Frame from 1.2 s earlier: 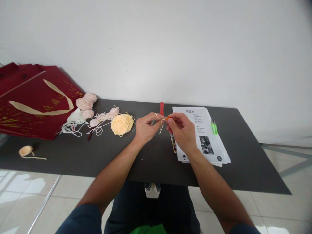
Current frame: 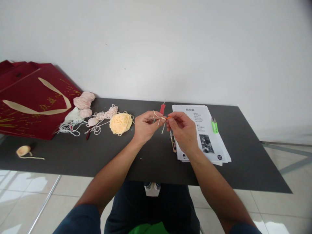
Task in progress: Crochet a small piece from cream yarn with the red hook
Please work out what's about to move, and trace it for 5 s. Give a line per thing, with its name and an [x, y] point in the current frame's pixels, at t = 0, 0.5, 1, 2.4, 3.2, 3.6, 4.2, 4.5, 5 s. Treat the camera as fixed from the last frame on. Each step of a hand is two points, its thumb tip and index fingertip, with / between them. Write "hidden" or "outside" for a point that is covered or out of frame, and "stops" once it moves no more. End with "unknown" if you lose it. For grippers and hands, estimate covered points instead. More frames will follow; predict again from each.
left hand: [166, 121]/[161, 116] [166, 121]/[165, 119] [165, 120]/[164, 118] [164, 122]/[166, 122] [164, 122]/[165, 121] [163, 122]/[166, 121] [162, 122]/[166, 119] [164, 122]/[167, 121] [165, 122]/[168, 123]

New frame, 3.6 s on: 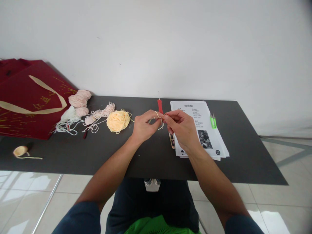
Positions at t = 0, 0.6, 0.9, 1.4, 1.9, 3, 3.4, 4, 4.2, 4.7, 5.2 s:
red crochet hook: [160, 106] [160, 106] [162, 107] [162, 108] [164, 110] [171, 114] stops
small cream yarn crochet piece: [162, 118] [161, 117] [160, 118] [160, 118] [160, 117] [153, 113] [152, 112] [155, 113] stops
orange stitch marker: [164, 117] [164, 119] [163, 119] [164, 119] [163, 118] [158, 115] [156, 114] hidden hidden hidden hidden
left hand: [160, 119]/[164, 117] [160, 118]/[164, 116] [161, 119]/[165, 117] [162, 119]/[165, 119] [162, 119]/[164, 118] [160, 116]/[158, 109] [156, 113]/[157, 108] [160, 115]/[156, 102] stops
right hand: [164, 116]/[166, 117] [164, 115]/[166, 117] [164, 116]/[167, 116] [164, 116]/[167, 117] [163, 117]/[166, 116] [168, 111]/[167, 111] [170, 111]/[169, 110] [168, 111]/[166, 112] [168, 112]/[166, 112] [166, 113]/[168, 112] [164, 115]/[168, 114]

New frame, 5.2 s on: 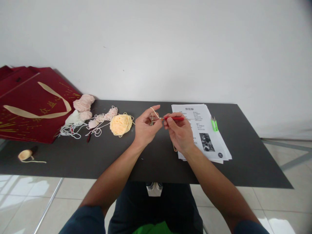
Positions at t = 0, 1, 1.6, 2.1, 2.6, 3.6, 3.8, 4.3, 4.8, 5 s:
red crochet hook: [174, 118] [169, 120] [171, 119] [175, 118] [181, 117] [185, 123] [183, 125] [176, 128] [172, 129] [176, 122]
small cream yarn crochet piece: [158, 119] [158, 119] [157, 117] [158, 118] [159, 118] [157, 117] [157, 117] [155, 114] stops
orange stitch marker: hidden hidden hidden [162, 120] [162, 119] [161, 117] [161, 116] [159, 112] stops
left hand: [163, 120]/[160, 106] [162, 119]/[160, 110] [161, 119]/[160, 107] [161, 119]/[159, 106] [161, 119]/[159, 107] [159, 118]/[157, 107] [159, 117]/[155, 108] [157, 115]/[151, 107] [156, 115]/[154, 104] [158, 116]/[155, 103]
right hand: [167, 119]/[171, 117] [164, 116]/[163, 117] [167, 117]/[166, 117] [171, 116]/[172, 115] [174, 115]/[178, 116] [173, 121]/[179, 121] [171, 123]/[176, 123] [166, 126]/[165, 123] [162, 128]/[163, 123] [168, 121]/[170, 117]

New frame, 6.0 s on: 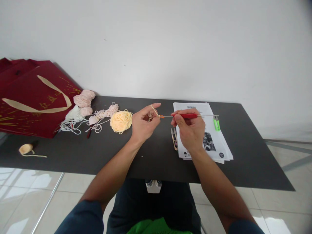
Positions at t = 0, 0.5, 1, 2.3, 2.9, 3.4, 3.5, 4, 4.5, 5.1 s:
red crochet hook: [186, 116] [185, 113] [180, 114] [175, 126] [178, 123] [177, 120] [179, 117] [184, 115] [186, 117] [187, 117]
small cream yarn crochet piece: [158, 117] [161, 116] [159, 113] [156, 111] [160, 112] [159, 112] [160, 113] [160, 114] [159, 115] [158, 121]
orange stitch marker: [162, 117] [166, 117] [163, 116] [160, 111] [165, 115] [162, 115] [164, 117] [163, 117] [161, 119] [158, 126]
left hand: [159, 118]/[161, 105] [164, 118]/[162, 110] [162, 114]/[159, 107] [158, 111]/[152, 98] [162, 113]/[156, 100] [160, 112]/[156, 99] [162, 114]/[157, 100] [162, 116]/[157, 100] [161, 116]/[158, 102] [160, 122]/[165, 111]
right hand: [175, 114]/[178, 115] [179, 112]/[181, 114] [175, 111]/[176, 113] [165, 123]/[166, 119] [169, 119]/[168, 116] [170, 119]/[171, 115] [173, 116]/[173, 114] [176, 114]/[177, 113] [177, 116]/[178, 115] [178, 118]/[179, 117]

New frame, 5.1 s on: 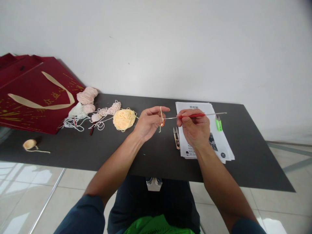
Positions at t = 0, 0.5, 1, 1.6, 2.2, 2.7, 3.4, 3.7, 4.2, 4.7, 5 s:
red crochet hook: [192, 116] [188, 114] [183, 114] [181, 115] [183, 114] [189, 116] [188, 118] [182, 125] [177, 127] [189, 120] [190, 119]
small cream yarn crochet piece: [162, 120] [162, 121] [165, 112] [165, 113] [165, 113] [163, 114] [162, 112] [161, 111] [161, 109] [165, 116] [165, 116]
orange stitch marker: [162, 124] [162, 125] [168, 115] [167, 116] [167, 116] [163, 118] [164, 113] [164, 112] [165, 109] [169, 117] [167, 119]
left hand: [164, 121]/[169, 110] [163, 122]/[167, 114] [168, 114]/[165, 102] [168, 115]/[165, 102] [167, 115]/[165, 102] [165, 115]/[163, 103] [164, 112]/[161, 102] [163, 110]/[158, 102] [162, 110]/[160, 100] [168, 117]/[166, 105] [167, 117]/[167, 107]
right hand: [182, 117]/[184, 116] [183, 113]/[183, 114] [179, 112]/[177, 110] [177, 112]/[175, 111] [178, 111]/[177, 112] [180, 114]/[182, 114] [178, 115]/[179, 114] [171, 123]/[172, 118] [167, 124]/[168, 119] [178, 118]/[179, 118] [180, 117]/[180, 117]

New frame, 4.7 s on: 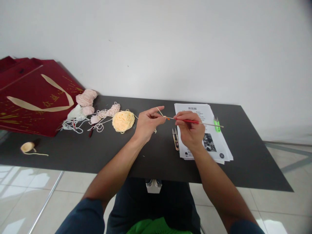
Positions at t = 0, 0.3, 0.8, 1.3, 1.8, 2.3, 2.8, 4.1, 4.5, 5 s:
red crochet hook: [187, 121] [188, 120] [192, 117] [184, 114] [180, 115] [178, 123] [181, 119] [188, 119] [188, 120] [181, 116]
small cream yarn crochet piece: [164, 117] [164, 118] [164, 119] [163, 115] [163, 114] [163, 111] [162, 113] [159, 121] [159, 124] [164, 115]
orange stitch marker: [168, 118] [166, 120] [167, 123] [168, 117] [166, 116] [166, 114] [165, 117] [158, 126] [155, 128] [168, 119]
left hand: [167, 118]/[165, 107] [165, 118]/[166, 109] [167, 120]/[167, 113] [167, 116]/[165, 113] [166, 115]/[163, 105] [165, 113]/[161, 103] [164, 114]/[161, 104] [161, 123]/[165, 117] [158, 124]/[165, 121] [168, 118]/[166, 115]
right hand: [177, 120]/[177, 119] [178, 118]/[178, 119] [183, 115]/[185, 116] [179, 112]/[177, 112] [178, 111]/[175, 112] [170, 120]/[170, 115] [174, 117]/[174, 115] [179, 119]/[181, 119] [178, 120]/[181, 120] [180, 114]/[178, 113]

